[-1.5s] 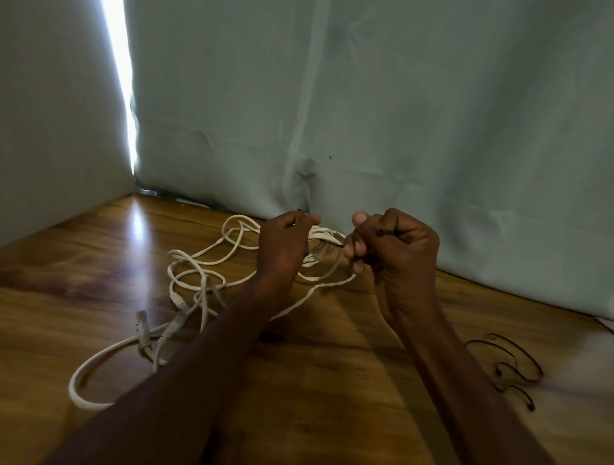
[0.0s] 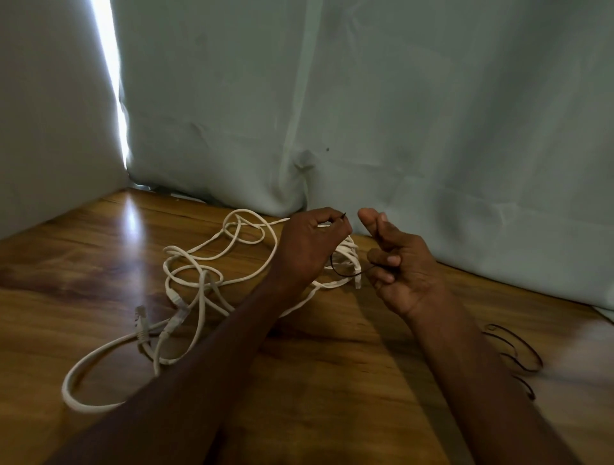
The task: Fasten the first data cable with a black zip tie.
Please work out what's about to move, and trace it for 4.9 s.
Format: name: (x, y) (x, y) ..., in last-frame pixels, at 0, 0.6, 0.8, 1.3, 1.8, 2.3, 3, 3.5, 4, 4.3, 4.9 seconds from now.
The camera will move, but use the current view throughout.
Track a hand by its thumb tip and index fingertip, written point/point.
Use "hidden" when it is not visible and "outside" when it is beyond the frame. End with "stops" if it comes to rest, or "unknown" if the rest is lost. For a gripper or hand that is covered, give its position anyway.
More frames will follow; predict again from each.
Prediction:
coiled white data cable: (341, 251) (341, 253) (337, 248) (340, 251) (341, 251) (344, 253) (349, 263) stops
black zip tie: (343, 274) (344, 271) (338, 270) (347, 272) (355, 269) (360, 275) (348, 280) (349, 281) (349, 282) (351, 280) (346, 285)
left hand: (343, 221)/(348, 231) (340, 219)/(347, 229) (334, 217)/(341, 226) (338, 220)/(345, 231) (337, 221)/(344, 228) (338, 222)/(347, 229) (353, 228)/(362, 230) (350, 224)/(360, 225) (350, 226)/(360, 227) (348, 229)/(359, 231) (350, 229)/(358, 246)
right hand: (378, 221)/(364, 216) (377, 213)/(375, 211) (361, 227)/(358, 209) (374, 224)/(372, 219) (385, 224)/(370, 220) (383, 221)/(365, 218) (371, 217)/(364, 213) (365, 222)/(360, 219) (364, 223)/(359, 221) (370, 219)/(366, 216) (356, 228)/(360, 217)

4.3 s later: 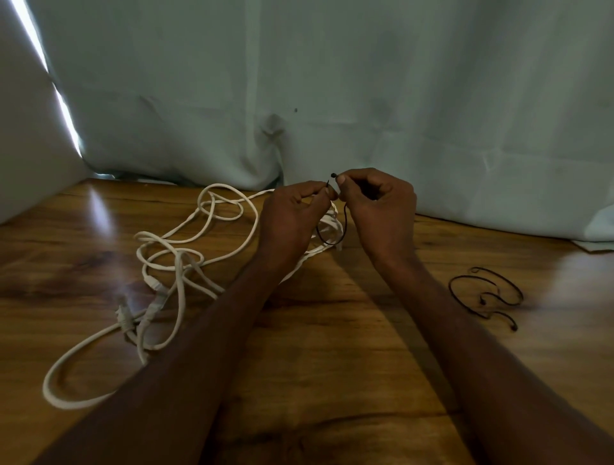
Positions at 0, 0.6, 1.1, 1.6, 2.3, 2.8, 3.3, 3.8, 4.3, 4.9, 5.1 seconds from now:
coiled white data cable: (329, 222) (326, 225) (330, 233) (320, 223) (300, 199) (309, 200) (308, 196) (305, 196) (310, 203) (306, 204) (312, 200)
black zip tie: (333, 243) (329, 248) (329, 241) (328, 183) (307, 179) (324, 190) (323, 186) (308, 180) (314, 187) (307, 185) (311, 179)
left hand: (325, 191)/(336, 192) (326, 190)/(336, 207) (333, 190)/(342, 197) (312, 181)/(324, 192) (268, 164)/(293, 181) (284, 168)/(291, 198) (294, 170)/(317, 169) (290, 171)/(302, 173) (293, 174)/(300, 177) (288, 173)/(302, 176) (290, 170)/(305, 173)
right hand: (346, 177)/(341, 175) (332, 189)/(335, 177) (351, 186)/(346, 186) (380, 157)/(376, 158) (312, 193)/(319, 178) (293, 234)/(314, 169) (294, 223)/(315, 164) (316, 191)/(315, 193) (320, 201)/(313, 201) (314, 198)/(311, 198) (324, 193)/(317, 191)

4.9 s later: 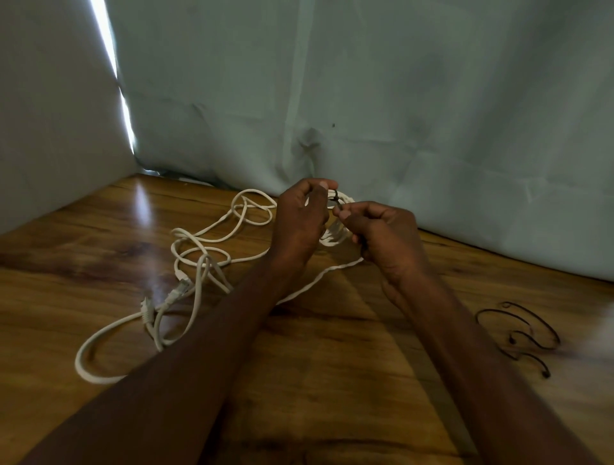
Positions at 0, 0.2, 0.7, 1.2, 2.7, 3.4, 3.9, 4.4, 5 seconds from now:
coiled white data cable: (334, 218) (340, 214) (362, 241) (381, 252) (336, 240) (347, 243) (366, 250) (368, 259) (339, 233)
black zip tie: (337, 199) (341, 194) (375, 213) (396, 229) (344, 216) (362, 225) (384, 209) (380, 230) (339, 220)
left hand: (319, 186)/(333, 189) (322, 183)/(336, 187) (353, 199)/(366, 213) (387, 224)/(389, 221) (343, 218)/(349, 219) (351, 216)/(352, 218) (370, 240)/(371, 228) (369, 235)/(381, 220) (337, 218)/(344, 206)
right hand: (342, 213)/(340, 213) (354, 209)/(346, 206) (402, 189)/(392, 202) (384, 219)/(370, 228) (352, 223)/(353, 208) (372, 209)/(363, 202) (380, 209)/(374, 202) (376, 232)/(374, 226) (351, 221)/(352, 200)

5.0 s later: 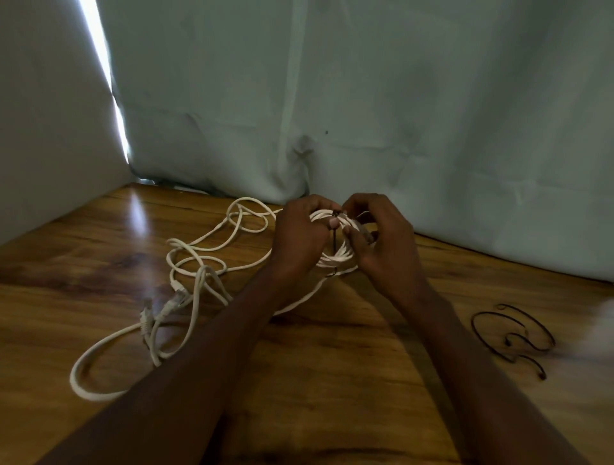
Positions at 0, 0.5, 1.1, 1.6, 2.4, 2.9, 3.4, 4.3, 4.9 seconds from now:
coiled white data cable: (335, 239) (328, 255) (356, 255) (361, 263) (345, 246) (341, 249) (348, 246) (343, 246) (342, 250)
black zip tie: (335, 226) (332, 241) (365, 229) (367, 237) (341, 221) (342, 220) (350, 219) (341, 224) (345, 223)
left hand: (332, 223)/(339, 212) (328, 235)/(336, 236) (360, 242)/(359, 230) (362, 248)/(368, 226) (341, 227)/(345, 238) (336, 224)/(349, 224) (341, 228)/(357, 223) (334, 229)/(338, 224) (339, 230)/(343, 226)
right hand: (346, 227)/(347, 207) (336, 244)/(336, 231) (374, 216)/(373, 228) (371, 222)/(368, 231) (355, 227)/(352, 205) (350, 225)/(350, 220) (363, 218)/(360, 205) (359, 222)/(356, 207) (358, 232)/(351, 225)

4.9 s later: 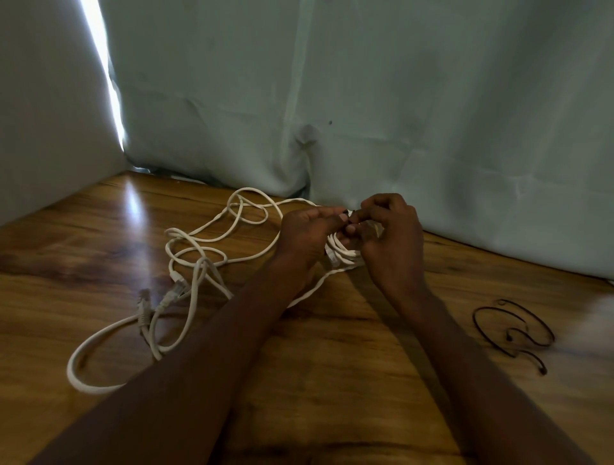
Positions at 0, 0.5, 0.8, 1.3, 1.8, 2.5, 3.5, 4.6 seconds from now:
coiled white data cable: (344, 244) (362, 241) (367, 239) (355, 238) (356, 238) (351, 244) (342, 234) (345, 240)
black zip tie: (348, 216) (360, 216) (364, 207) (355, 205) (358, 208) (353, 215) (339, 209) (346, 214)
left hand: (342, 223)/(345, 219) (352, 217)/(360, 212) (354, 211)/(362, 212) (349, 208)/(356, 220) (347, 211)/(352, 206) (344, 214)/(350, 217) (335, 211)/(338, 213) (341, 223)/(346, 221)
right hand: (361, 225)/(354, 218) (368, 216)/(365, 216) (372, 210)/(370, 204) (365, 203)/(365, 191) (370, 214)/(364, 207) (365, 210)/(361, 202) (357, 216)/(351, 204) (360, 208)/(358, 197)

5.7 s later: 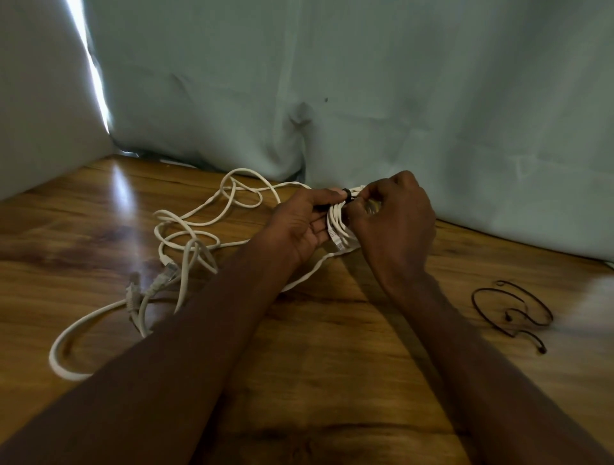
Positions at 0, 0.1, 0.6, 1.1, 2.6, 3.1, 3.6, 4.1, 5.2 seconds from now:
coiled white data cable: (343, 221) (343, 220) (342, 221) (344, 217) (351, 214) (349, 218) (349, 219) (353, 204) (344, 219)
right hand: (357, 197)/(363, 195) (356, 198)/(362, 194) (355, 202)/(348, 181) (360, 200)/(359, 194) (363, 193)/(365, 186) (362, 193)/(361, 188) (359, 193)/(358, 184) (353, 191)/(357, 197) (343, 205)/(346, 206)

